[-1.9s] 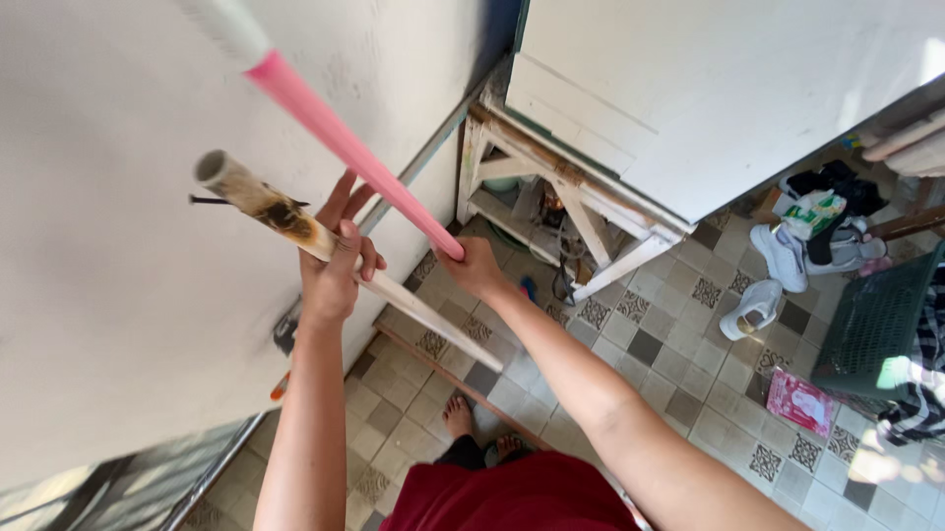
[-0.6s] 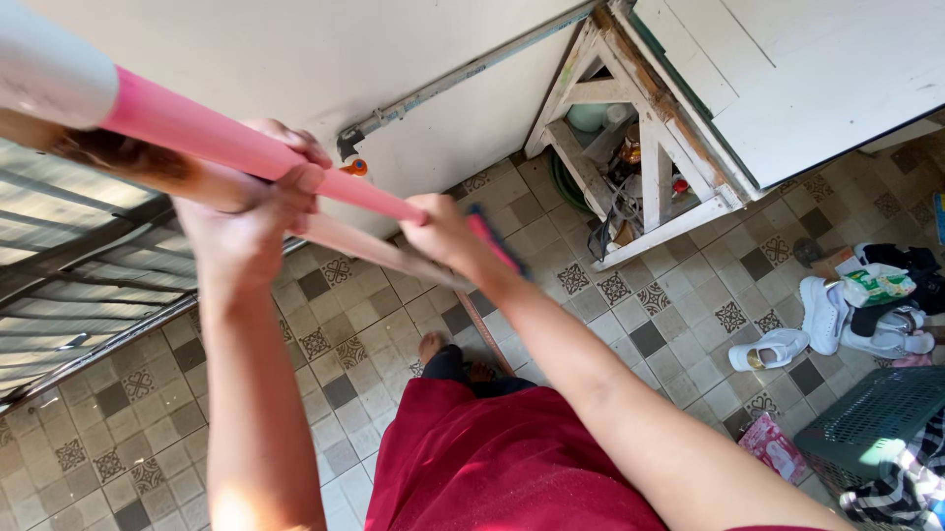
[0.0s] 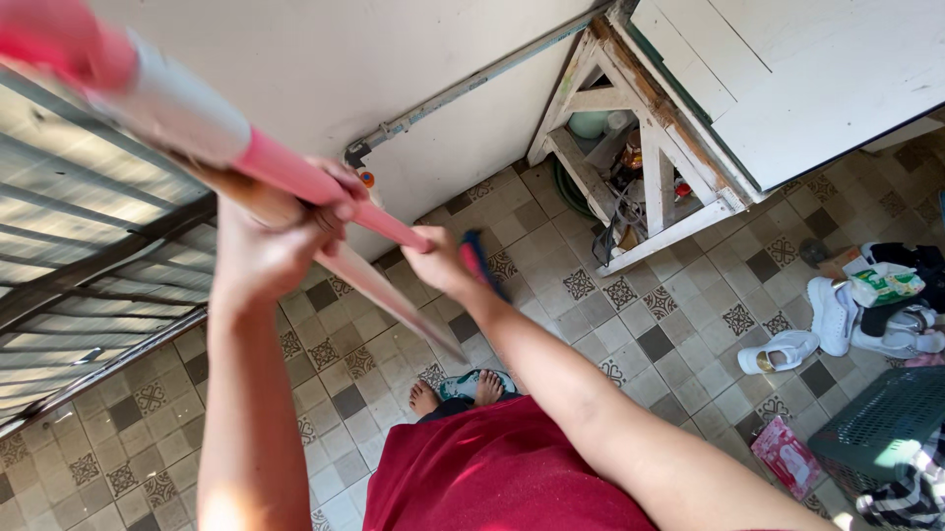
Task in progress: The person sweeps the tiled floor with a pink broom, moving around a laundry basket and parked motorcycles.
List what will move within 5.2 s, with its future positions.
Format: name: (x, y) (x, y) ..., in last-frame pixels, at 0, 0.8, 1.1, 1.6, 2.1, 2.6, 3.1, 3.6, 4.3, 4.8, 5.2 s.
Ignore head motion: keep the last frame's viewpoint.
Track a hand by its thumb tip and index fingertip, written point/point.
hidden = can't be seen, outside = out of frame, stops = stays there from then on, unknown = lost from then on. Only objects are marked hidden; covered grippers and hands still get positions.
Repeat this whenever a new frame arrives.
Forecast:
pink broom with blue bristles: (387, 226) (699, 176) (702, 174) (675, 159) (671, 158) (617, 122) (639, 145) (645, 351) (640, 371) (699, 357) (721, 424)
white plastic pipe with scorched end: (347, 268) (452, 131) (518, 114) (545, 91) (529, 191) stops
left hand: (353, 202)/(347, 188) (529, 43)/(504, 11) (577, 24)/outside outside outside outside (806, 28)/(772, 35) (769, 227)/(739, 236) (793, 306)/(785, 279) (774, 292)/(785, 308) (922, 419)/(905, 422)
right hand: (404, 240)/(405, 245) (661, 164)/(654, 189) (658, 173)/(643, 198) (635, 159)/(628, 188) (637, 153)/(630, 182) (602, 118)/(590, 138) (591, 162)/(591, 170) (602, 348)/(603, 343) (595, 357)/(599, 345) (662, 331)/(668, 345) (658, 397)/(659, 401)

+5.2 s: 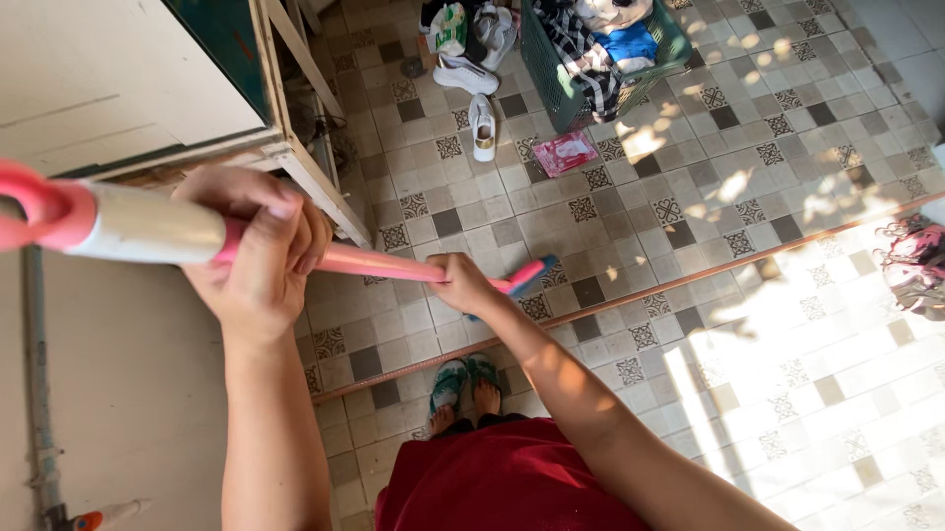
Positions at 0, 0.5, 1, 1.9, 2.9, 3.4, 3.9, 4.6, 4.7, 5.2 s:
pink broom with blue bristles: (406, 270) (455, 265) (436, 244) outside outside outside outside outside outside outside
left hand: (286, 203)/(282, 219) (343, 190)/(338, 201) (275, 117)/(266, 123) outside outside outside outside outside outside outside
right hand: (428, 281)/(433, 280) (476, 278)/(476, 277) (451, 268)/(462, 271) (279, 0)/outside outside outside outside outside outside (360, 73)/(359, 68)

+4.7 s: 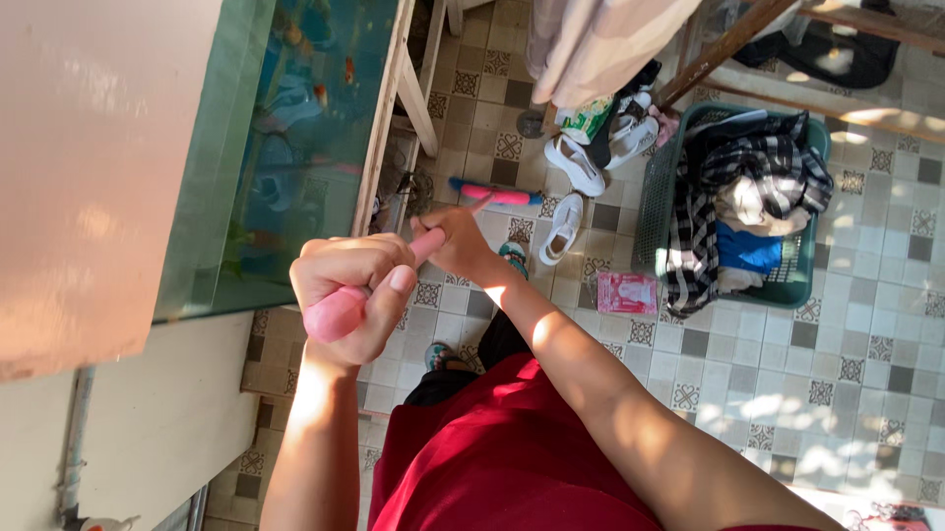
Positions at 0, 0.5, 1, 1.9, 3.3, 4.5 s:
pink broom with blue bristles: (431, 240) (443, 330) (488, 457) outside outside outside
left hand: (408, 268)/(380, 302) (414, 384)/(429, 402) outside outside outside outside
right hand: (412, 225)/(436, 239) (431, 317)/(433, 310) (450, 424)/(474, 400) outside (600, 506)/(618, 501) outside

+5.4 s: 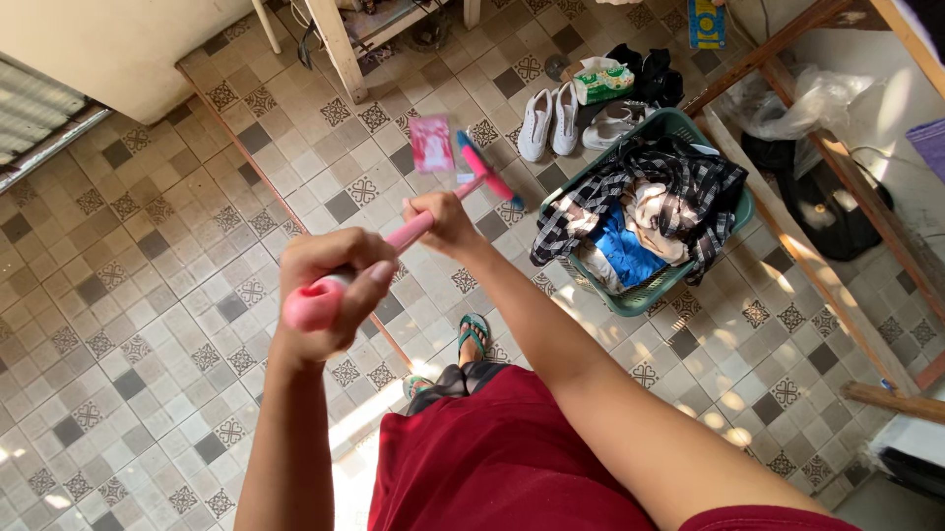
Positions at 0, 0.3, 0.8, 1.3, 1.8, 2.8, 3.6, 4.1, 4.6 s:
pink broom with blue bristles: (419, 224) (475, 242) (350, 299) (432, 294) (264, 437) (257, 417) (304, 485) (428, 436) outside
pink flat packet: (431, 145) (404, 107) stops
clear plastic wrapper with white label: (464, 174) (448, 162) stops
left hand: (385, 264)/(366, 284) (454, 283)/(446, 289) (273, 312)/(274, 358) (394, 352)/(396, 356) outside outside outside (355, 519)/outside outside
right hand: (403, 206)/(420, 221) (475, 241)/(478, 242) (356, 301)/(358, 298) (431, 277)/(442, 282) (277, 405)/(277, 407) (284, 381)/(292, 385) (328, 436)/(330, 434) (418, 391)/(434, 400) (425, 490)/(440, 489)

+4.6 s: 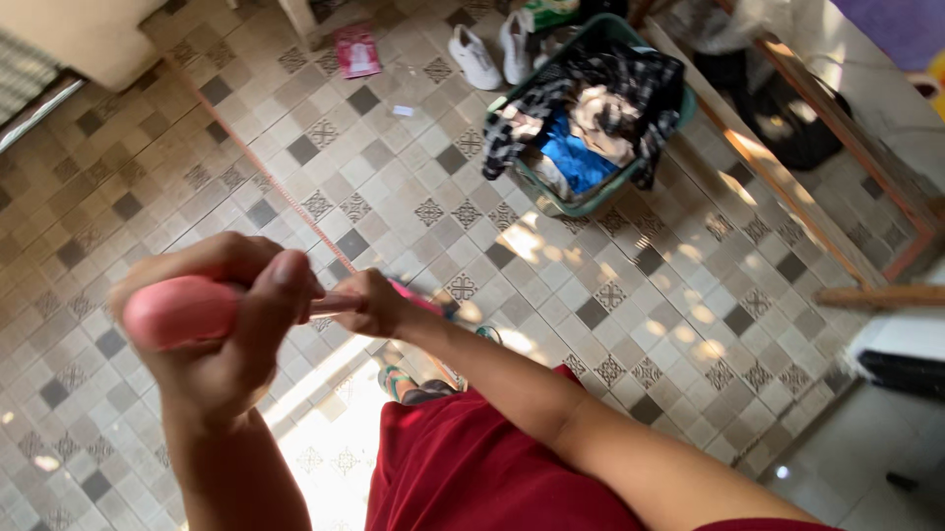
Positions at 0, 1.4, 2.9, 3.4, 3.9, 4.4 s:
pink broom with blue bristles: (343, 302) (745, 195) (658, 241) (698, 266) (672, 330) (745, 282)
left hand: (292, 257)/(295, 290) (760, 229)/(798, 215) (583, 247)/(584, 244) (600, 276)/(599, 273) (623, 290)/(623, 287) (584, 282)/(583, 280)
right hand: (336, 312)/(352, 312) (724, 209)/(740, 190) (636, 320)/(635, 332) (658, 329)/(651, 338) (621, 407)/(611, 419) (709, 300)/(712, 306)

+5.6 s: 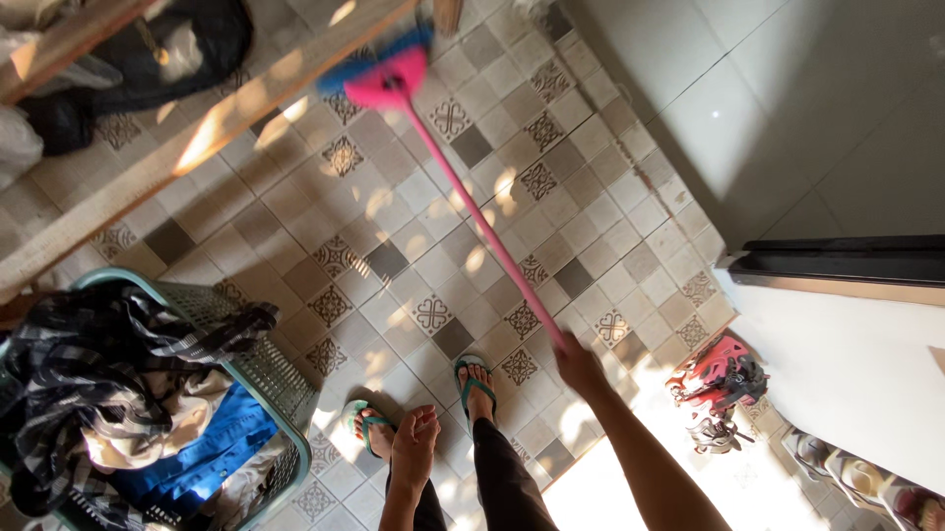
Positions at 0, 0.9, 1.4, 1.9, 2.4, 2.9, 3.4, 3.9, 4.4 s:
pink broom with blue bristles: (484, 229) (306, 395) outside outside outside (235, 243) outside outside outside
left hand: (434, 421)/(432, 408) outside unknown
right hand: (554, 346)/(558, 329) (371, 432)/(345, 401) outside/(36, 518) outside (140, 410)/(144, 387) (321, 247)/(345, 242) outside outside outside

